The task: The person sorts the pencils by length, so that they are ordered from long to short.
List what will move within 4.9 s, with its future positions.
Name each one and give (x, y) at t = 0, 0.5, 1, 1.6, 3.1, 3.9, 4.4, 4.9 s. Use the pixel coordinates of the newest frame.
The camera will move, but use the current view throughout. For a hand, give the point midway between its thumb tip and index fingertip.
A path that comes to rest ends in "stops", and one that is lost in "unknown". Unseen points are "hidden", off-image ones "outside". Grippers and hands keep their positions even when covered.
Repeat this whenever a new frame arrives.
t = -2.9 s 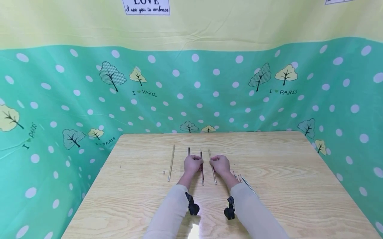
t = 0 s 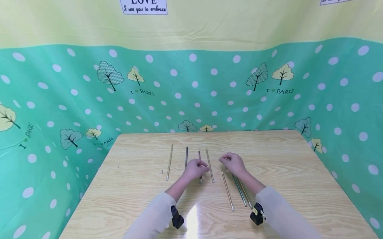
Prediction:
yellow pencil: (227, 191) (227, 191) (227, 191) (227, 191) (224, 189) (222, 188) (221, 183) (220, 181)
teal blue pencil: (239, 190) (239, 190) (239, 190) (239, 190) (239, 189) (237, 185) (233, 179) (233, 179)
left hand: (207, 169) (213, 176) (217, 181) (221, 184) (223, 186) (221, 183) (220, 177) (219, 173)
right hand: (219, 160) (225, 166) (229, 173) (234, 180) (233, 185) (233, 179) (231, 174) (231, 172)

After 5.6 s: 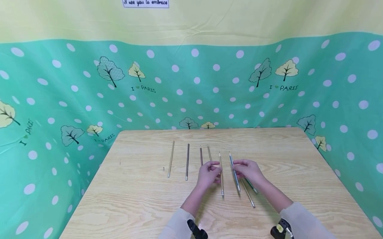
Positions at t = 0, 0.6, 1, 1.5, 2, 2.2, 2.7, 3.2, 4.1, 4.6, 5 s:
yellow pencil: (221, 175) (221, 173) (220, 173) (220, 172) (222, 169) (222, 166) (223, 162) stops
teal blue pencil: (235, 173) (233, 172) (231, 172) (231, 172) (233, 172) (235, 172) (238, 171) (239, 171) (240, 170) (238, 166) (234, 161)
left hand: (220, 167) (218, 165) (217, 164) (217, 163) (219, 159) (219, 157) stops
right hand: (232, 166) (230, 165) (229, 165) (229, 166) (231, 164) (233, 164) (236, 163) (237, 164) (239, 163) (236, 159) (232, 155)

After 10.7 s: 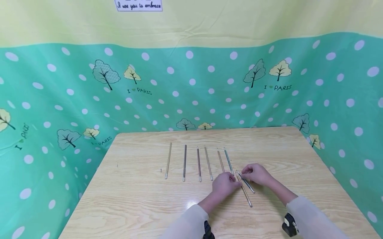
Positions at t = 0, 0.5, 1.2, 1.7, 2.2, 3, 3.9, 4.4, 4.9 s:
short gold pencil: (244, 189) (243, 189) (235, 188) (234, 188) (230, 184) (218, 176) (215, 171) stops
short green pencil: (246, 182) (246, 181) (247, 180) (251, 179) (250, 177) (241, 171) (228, 168) stops
left hand: (237, 185) (240, 186) (234, 186) (233, 186) (230, 180) (217, 168) (212, 164) stops
right hand: (241, 176) (240, 178) (242, 178) (245, 178) (245, 174) (238, 166) (225, 160) stops

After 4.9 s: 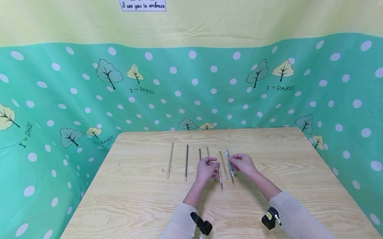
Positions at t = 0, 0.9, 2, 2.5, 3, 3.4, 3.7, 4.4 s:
short gold pencil: (219, 171) (226, 168) (238, 163) stops
short green pencil: (230, 167) (236, 167) (248, 166) stops
left hand: (217, 163) (223, 160) (236, 156) (238, 159) (238, 159) (237, 160) stops
right hand: (227, 159) (234, 159) (246, 159) stops

